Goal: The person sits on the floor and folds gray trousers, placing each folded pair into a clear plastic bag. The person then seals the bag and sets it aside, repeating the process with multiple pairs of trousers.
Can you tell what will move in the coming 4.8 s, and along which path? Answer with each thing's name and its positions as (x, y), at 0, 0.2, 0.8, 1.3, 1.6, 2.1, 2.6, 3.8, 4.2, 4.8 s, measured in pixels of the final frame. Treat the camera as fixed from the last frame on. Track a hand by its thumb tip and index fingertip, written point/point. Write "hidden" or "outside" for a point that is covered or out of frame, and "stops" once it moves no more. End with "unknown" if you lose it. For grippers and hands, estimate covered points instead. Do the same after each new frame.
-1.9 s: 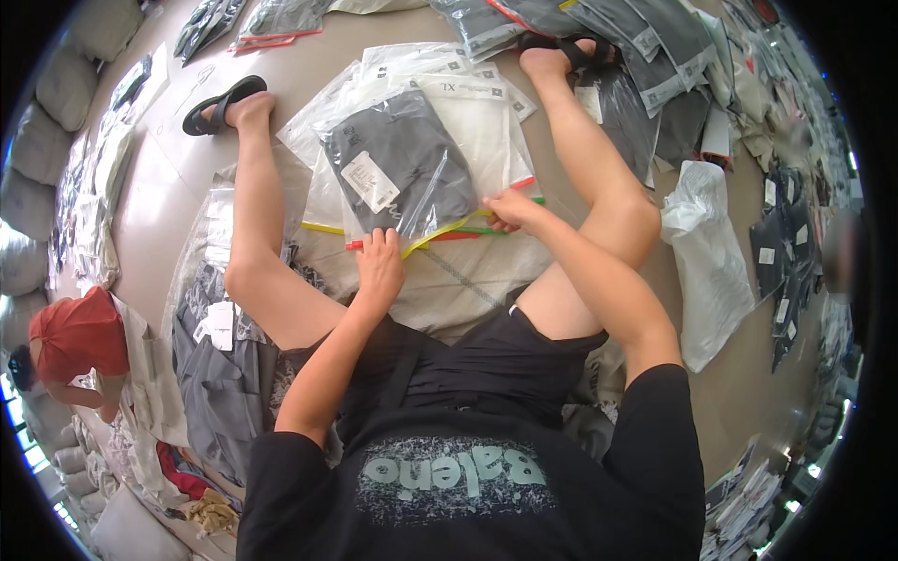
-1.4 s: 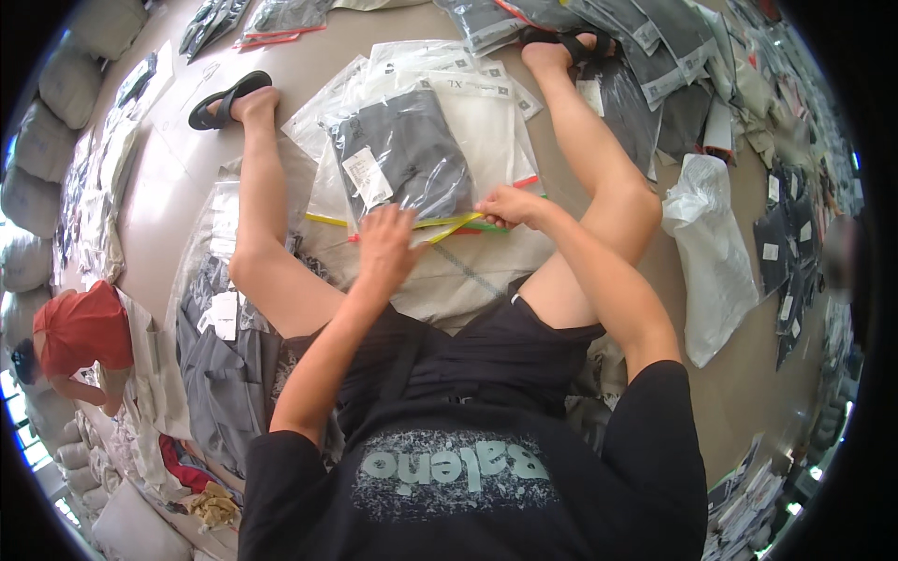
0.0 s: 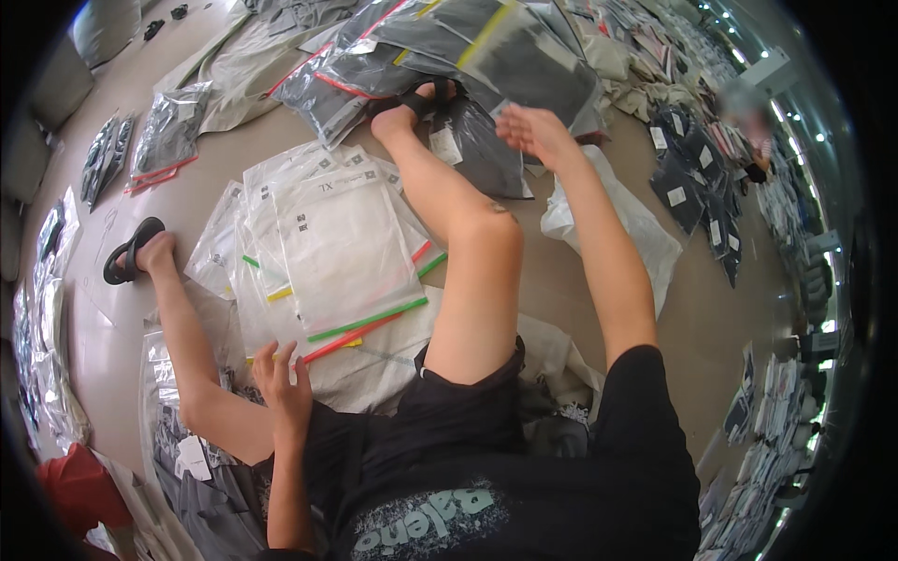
dark gray garment in clear yellow-zip bag: (528, 67) (539, 88) stops
gray garment with knot buttons and patterned trim: (217, 505) (217, 505) (217, 505) (193, 497) (225, 386) (240, 371) (238, 384) (259, 379) stops
left hand: (294, 365)/(289, 346) (300, 373)/(294, 360) (262, 517)/(234, 515) (164, 441)/(145, 443) (219, 440)/(210, 428) (307, 454)/(287, 430) (284, 467)/(264, 465) (302, 479)/(288, 486) (302, 480)/(290, 489) (281, 480)/(272, 480)
right hand: (510, 97)/(501, 114) (502, 168)/(499, 173) (497, 189)/(512, 208) (301, 422)/(269, 391) (266, 396)/(269, 387) (314, 342)/(304, 310) (339, 422)/(346, 405) (250, 341)/(258, 335) (263, 317)/(270, 315) (349, 415)/(321, 366)

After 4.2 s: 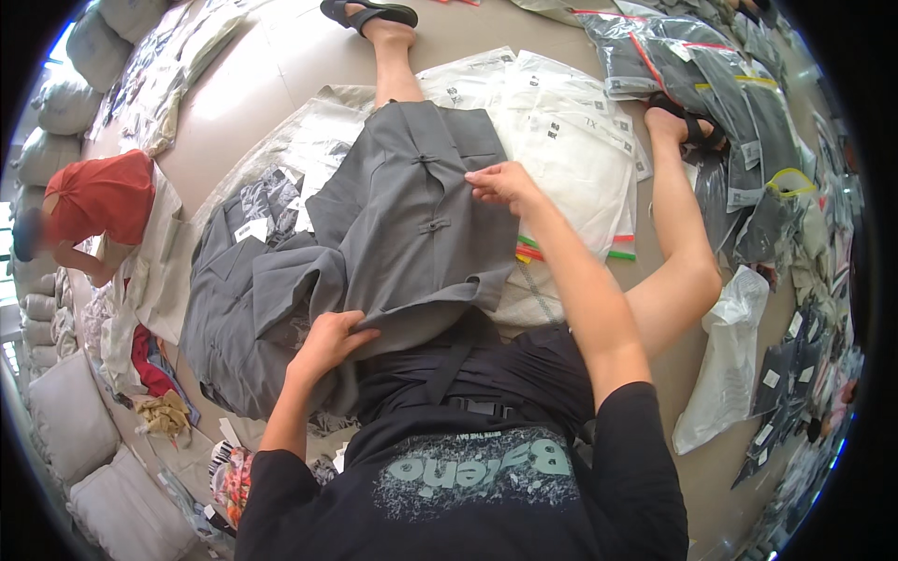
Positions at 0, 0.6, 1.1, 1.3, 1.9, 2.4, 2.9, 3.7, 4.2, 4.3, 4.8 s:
gray garment with knot buttons and patterned trim: (418, 224) (425, 220) (432, 77) (445, 53) (575, 47) (593, 13) outside (704, 201) (539, 170) (536, 177) (528, 168)
left hand: (377, 333)/(355, 330) (369, 319)/(359, 312) (159, 34)/(142, 30) outside unknown
right hand: (468, 173)/(473, 178) (480, 315)/(493, 256) (708, 77)/(671, 14) (678, 43)/(661, 28) unknown

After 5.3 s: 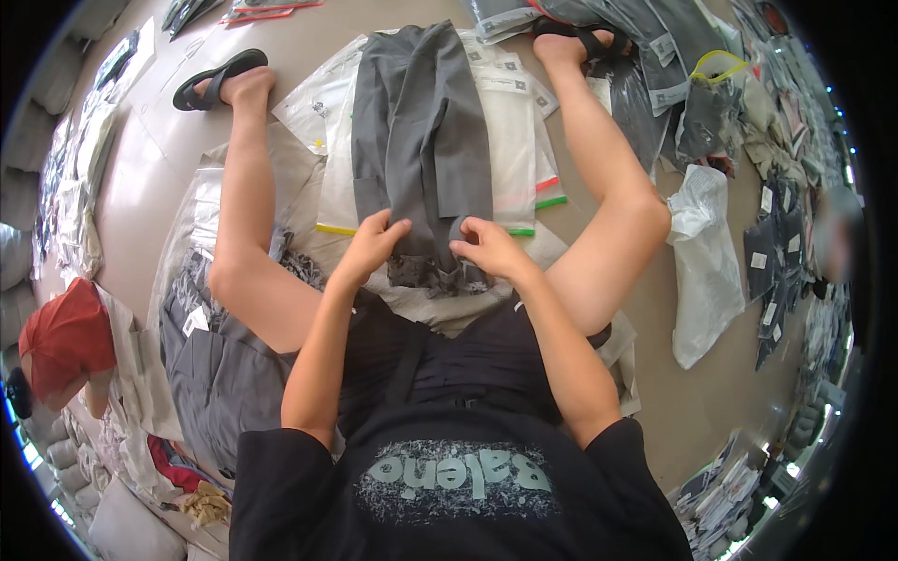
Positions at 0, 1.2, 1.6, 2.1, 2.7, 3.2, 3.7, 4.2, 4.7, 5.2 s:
gray garment with knot buttons and patterned trim: (424, 157) (413, 152) (413, 154) (414, 115) (418, 200) (418, 190) (417, 178) (414, 178) (429, 163) (415, 186)
left hand: (407, 225)/(402, 224) (412, 225)/(403, 209) (430, 177)/(428, 147) (434, 150)/(428, 127) (351, 196)/(346, 192) (384, 216)/(354, 222) (415, 179)/(417, 188) (432, 204)/(440, 205) (446, 220)/(414, 220) (353, 208)/(343, 214)
right hand: (455, 249)/(467, 244) (437, 224)/(425, 207) (453, 112)/(454, 95) (432, 25)/(426, 23) (473, 171)/(479, 157) (450, 199)/(491, 164) (433, 226)/(438, 185) (444, 240)/(427, 199) (464, 165)/(461, 156) (410, 251)/(386, 228)

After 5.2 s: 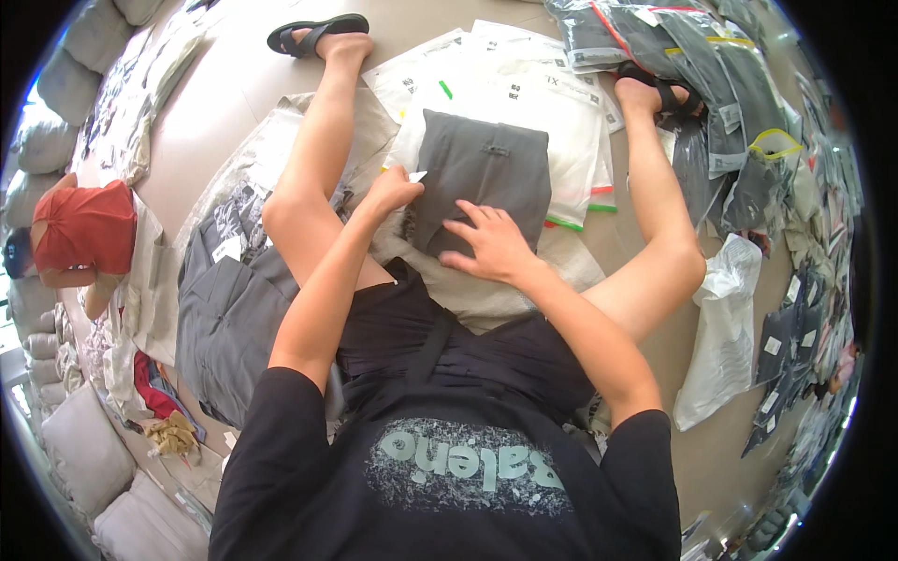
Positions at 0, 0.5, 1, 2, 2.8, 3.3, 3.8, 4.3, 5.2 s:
gray garment with knot buttons and patterned trim: (481, 182) (476, 190) (478, 194) (519, 176) (503, 216) (455, 232) (460, 223) (484, 202) (493, 176)
clear plastic bag with green zip: (540, 126) (540, 126) (540, 126) (540, 126) (559, 155) (525, 155) (472, 116) (505, 174) (525, 138)
left hand: (416, 188)/(405, 190) (427, 189)/(413, 162) (440, 190)/(427, 179) (466, 209)/(470, 209) (479, 215)/(491, 196) (433, 191)/(437, 186) (409, 171)/(414, 165) (480, 234)/(501, 228) (427, 208)/(460, 198)
right hand: (462, 240)/(446, 211) (507, 189)/(518, 166) (508, 196)/(516, 190) (517, 189)/(523, 186) (499, 244)/(497, 219) (471, 270)/(459, 239) (474, 250)/(478, 232) (482, 225)/(491, 230) (488, 194)/(503, 180)

